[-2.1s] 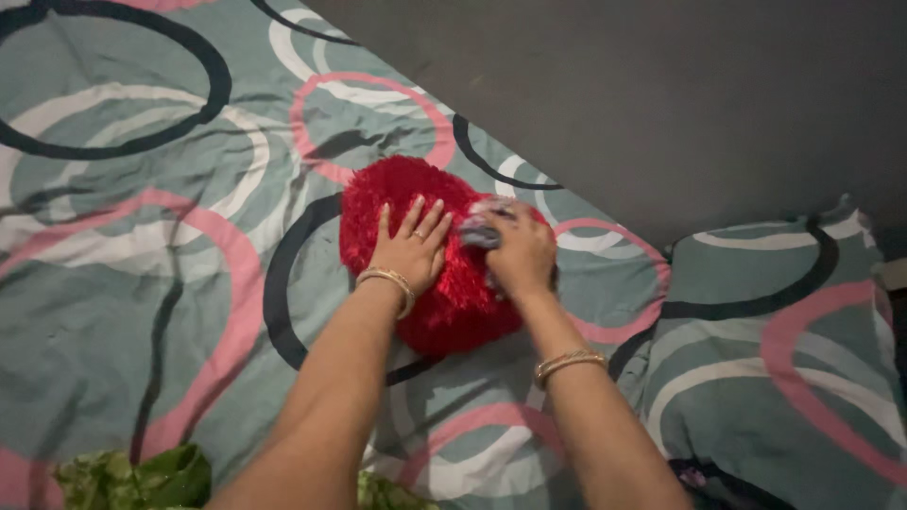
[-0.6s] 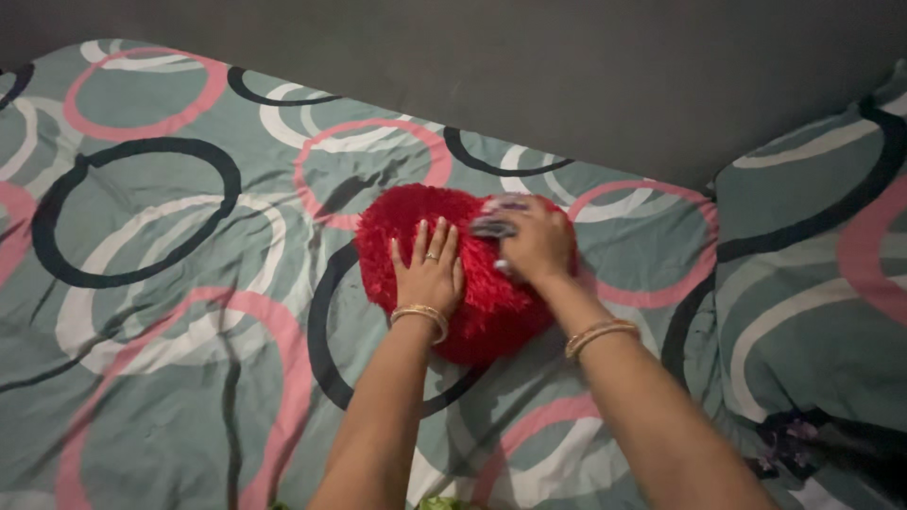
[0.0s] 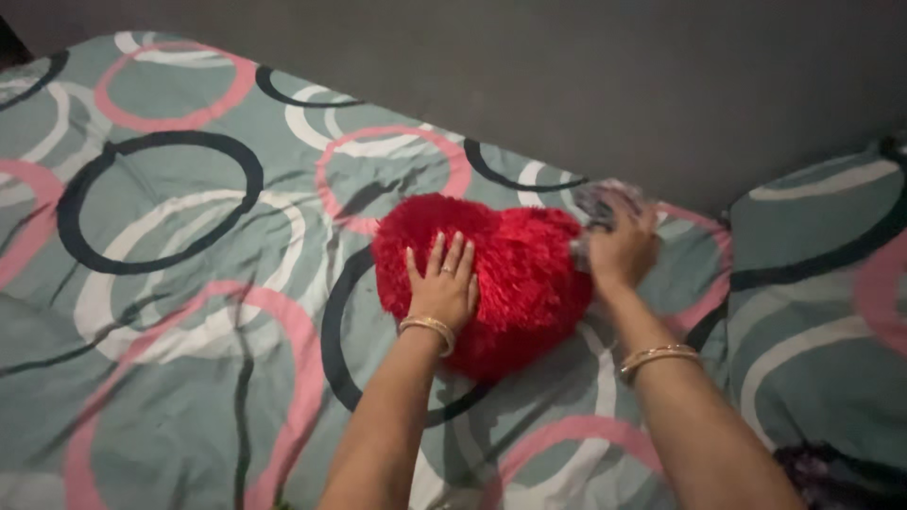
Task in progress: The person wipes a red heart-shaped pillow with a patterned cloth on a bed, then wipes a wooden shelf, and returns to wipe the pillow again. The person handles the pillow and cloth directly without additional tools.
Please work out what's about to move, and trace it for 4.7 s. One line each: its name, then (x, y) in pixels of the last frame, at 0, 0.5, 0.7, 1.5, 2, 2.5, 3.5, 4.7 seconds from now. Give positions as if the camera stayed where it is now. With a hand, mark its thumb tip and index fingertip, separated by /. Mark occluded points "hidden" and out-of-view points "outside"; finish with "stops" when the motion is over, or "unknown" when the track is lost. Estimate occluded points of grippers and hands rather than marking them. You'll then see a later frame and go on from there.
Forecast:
red heart-shaped pillow: (482, 283) (482, 281) (481, 280) (488, 235) (497, 251) (487, 248) (482, 249) (465, 246)
patterned cloth: (604, 213) (517, 254) (536, 269) (546, 151) (527, 202) (597, 201) (530, 275) (572, 199)
left hand: (473, 279)/(469, 244) (476, 239)/(469, 200) (497, 236)/(478, 199) (485, 248)/(501, 230) (508, 223)/(493, 178) (505, 259)/(499, 202) (481, 236)/(491, 205) (458, 238)/(466, 207)
right hand: (599, 224)/(605, 194) (524, 255)/(509, 240) (547, 273)/(528, 260) (559, 187)/(539, 158) (503, 239)/(496, 219) (591, 231)/(590, 196) (519, 312)/(503, 274) (555, 226)/(543, 212)

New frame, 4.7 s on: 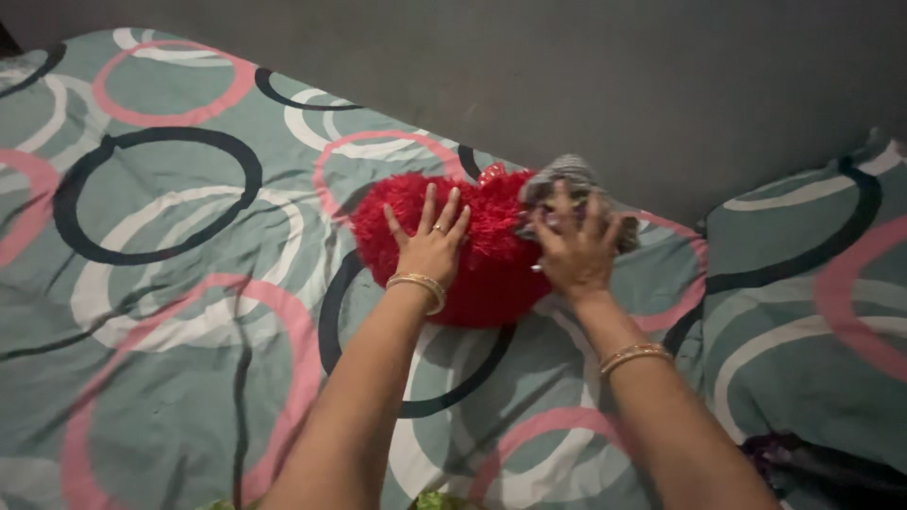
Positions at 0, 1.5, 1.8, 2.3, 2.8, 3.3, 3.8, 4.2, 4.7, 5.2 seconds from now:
red heart-shaped pillow: (465, 246) (504, 268) (479, 238) (469, 224) (479, 217) (477, 202) (463, 202) (480, 232) (488, 286) (487, 285)
patterned cloth: (570, 203) (637, 262) (642, 224) (584, 207) (539, 273) (527, 278) (543, 286) (583, 247) (553, 237) (505, 277)
left hand: (458, 238)/(467, 208) (482, 288)/(516, 252) (451, 231)/(465, 202) (499, 270)/(509, 221) (493, 246)/(520, 209) (482, 266)/(494, 231) (480, 240)/(476, 237) (497, 263)/(496, 267) (497, 300)/(488, 246) (478, 303)/(470, 253)
right hand: (552, 229)/(541, 215) (643, 245)/(645, 246) (662, 206)/(659, 203) (583, 212)/(601, 190) (526, 300)/(539, 261) (529, 303)/(524, 269) (544, 306)/(545, 275) (581, 260)/(591, 234) (541, 244)/(559, 220) (507, 311)/(503, 288)

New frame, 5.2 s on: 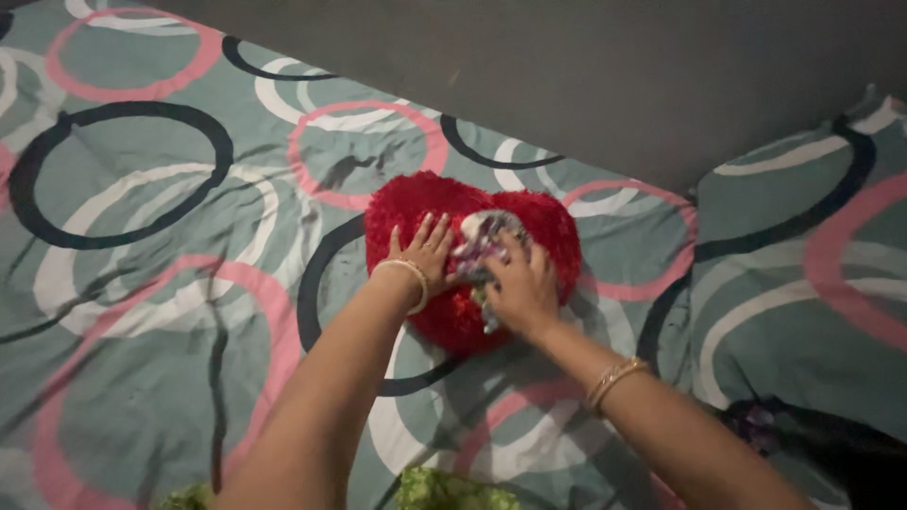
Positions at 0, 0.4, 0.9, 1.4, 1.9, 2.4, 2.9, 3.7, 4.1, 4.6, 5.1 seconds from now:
red heart-shaped pillow: (469, 261) (469, 253) (469, 252) (461, 261) (457, 265) (432, 273) (421, 270) (451, 269) (463, 241) (448, 249) (468, 257)
patterned cloth: (486, 252) (493, 290) (609, 261) (453, 204) (446, 234) (443, 202) (460, 204) (459, 209) (441, 236) (437, 260) (466, 202)
left hand: (460, 280)/(451, 229) (458, 283)/(451, 223) (460, 265)/(458, 219) (394, 232)/(386, 205) (345, 288)/(366, 254) (266, 252)/(301, 211) (280, 222)/(323, 189) (345, 259)/(367, 218) (363, 243)/(354, 190) (384, 206)/(381, 198) (402, 236)/(402, 234)
right hand: (489, 287)/(484, 263) (497, 333)/(486, 317) (610, 276)/(604, 259) (453, 212)/(448, 190) (438, 275)/(428, 249) (427, 229)/(425, 212) (477, 226)/(449, 207) (463, 227)/(451, 201) (440, 274)/(430, 252) (456, 292)/(445, 276) (463, 224)/(464, 202)

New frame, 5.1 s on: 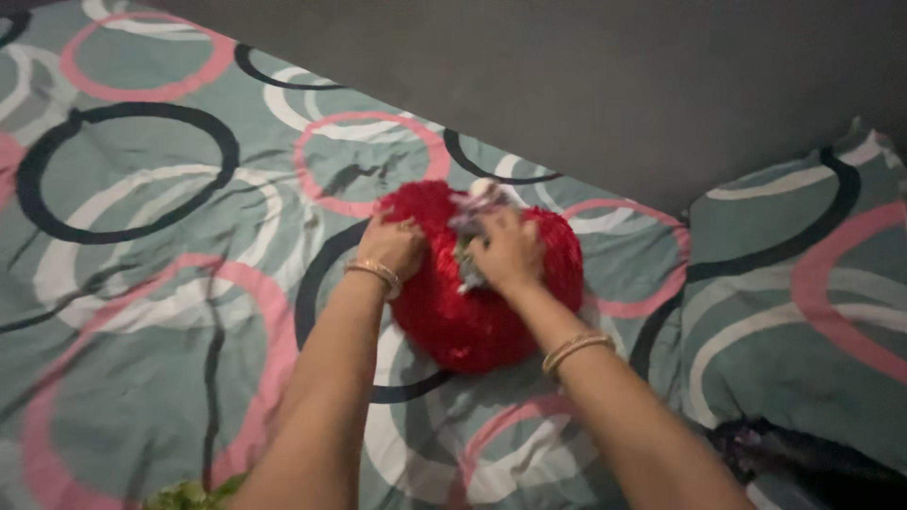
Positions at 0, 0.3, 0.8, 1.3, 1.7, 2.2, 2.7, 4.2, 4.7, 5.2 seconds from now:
red heart-shaped pillow: (478, 273) (466, 269) (455, 258) (449, 251) (453, 245) (456, 235) (488, 239) (531, 270) (514, 287) (501, 279)
patterned cloth: (482, 220) (420, 275) (434, 220) (398, 215) (393, 297) (436, 339) (525, 160) (539, 173) (469, 283) (478, 366)
left hand: (412, 249)/(412, 248) (360, 260)/(379, 247) (344, 281)/(366, 246) (352, 302)/(362, 253) (348, 248)/(346, 209) (374, 209)/(365, 196) (442, 188)/(426, 163) (482, 163)/(520, 186) (502, 204)/(504, 191) (478, 230)/(469, 196)
right hand: (478, 242)/(480, 219) (422, 314)/(409, 294) (453, 243)/(446, 225) (406, 248)/(387, 230) (414, 339)/(397, 331) (464, 370)/(443, 357) (521, 162)/(541, 138) (528, 221)/(528, 196) (457, 329)/(452, 313) (496, 409)/(484, 397)

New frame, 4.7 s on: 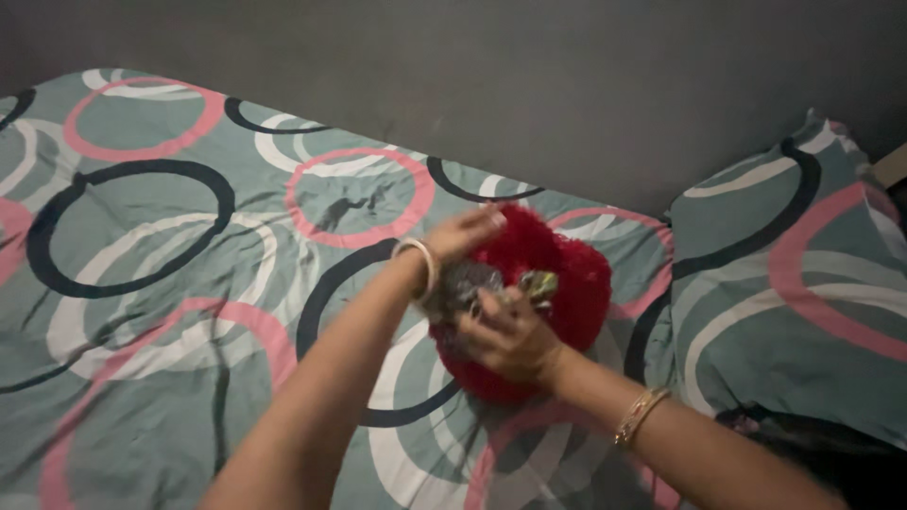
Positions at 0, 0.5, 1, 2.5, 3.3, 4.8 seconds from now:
red heart-shaped pillow: (522, 300) (509, 294) (512, 307) (496, 310) (493, 315) (459, 311)
patterned cloth: (476, 300) (494, 381) (534, 229) (532, 258) (587, 213) (556, 249)
left hand: (500, 222)/(502, 210) (481, 249)/(470, 218) (483, 259)/(479, 210) (544, 258)/(499, 209) (526, 311)/(501, 261) (513, 287)/(485, 231)
right hand: (469, 345)/(462, 330) (517, 422)/(503, 411) (541, 236)/(543, 205) (529, 294)/(530, 280) (594, 245)/(585, 221) (544, 271)/(562, 243)

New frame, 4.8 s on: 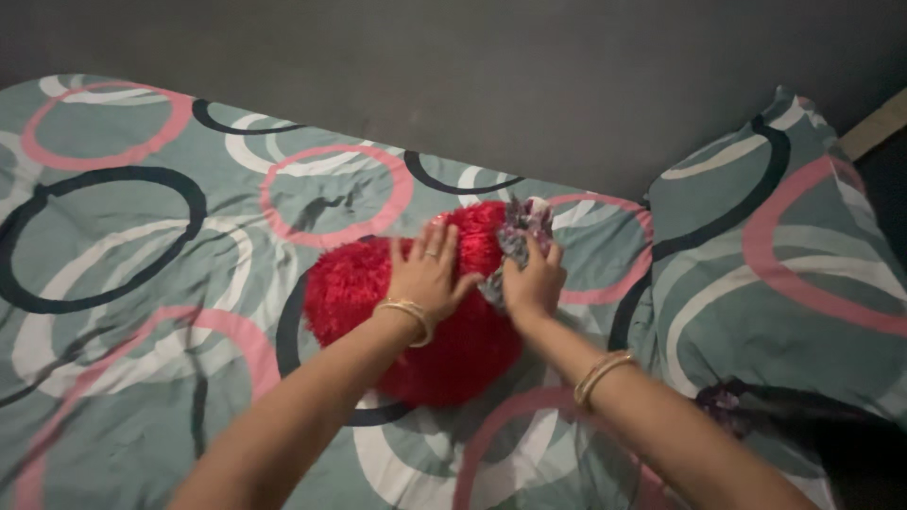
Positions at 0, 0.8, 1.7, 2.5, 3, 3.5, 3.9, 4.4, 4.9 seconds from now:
red heart-shaped pillow: (425, 305) (427, 289) (416, 271) (465, 241) (453, 274) (402, 285) (400, 287) (419, 279) (461, 272)
patterned cloth: (520, 238) (561, 243) (501, 280) (539, 244) (506, 240) (443, 293) (465, 302) (512, 248) (582, 231)
left hand: (477, 278)/(447, 224) (454, 306)/(449, 249) (433, 331)/(455, 283) (407, 195)/(403, 187) (417, 253)/(397, 221) (426, 328)/(425, 254) (395, 324)/(433, 299) (428, 289)/(445, 261) (518, 268)/(513, 255)
right hand: (509, 260)/(525, 231) (554, 262)/(565, 229) (504, 319)/(506, 272) (521, 281)/(544, 248) (506, 270)/(507, 235) (468, 343)/(447, 307) (496, 347)/(472, 315) (522, 288)/(515, 255) (579, 248)/(593, 227)

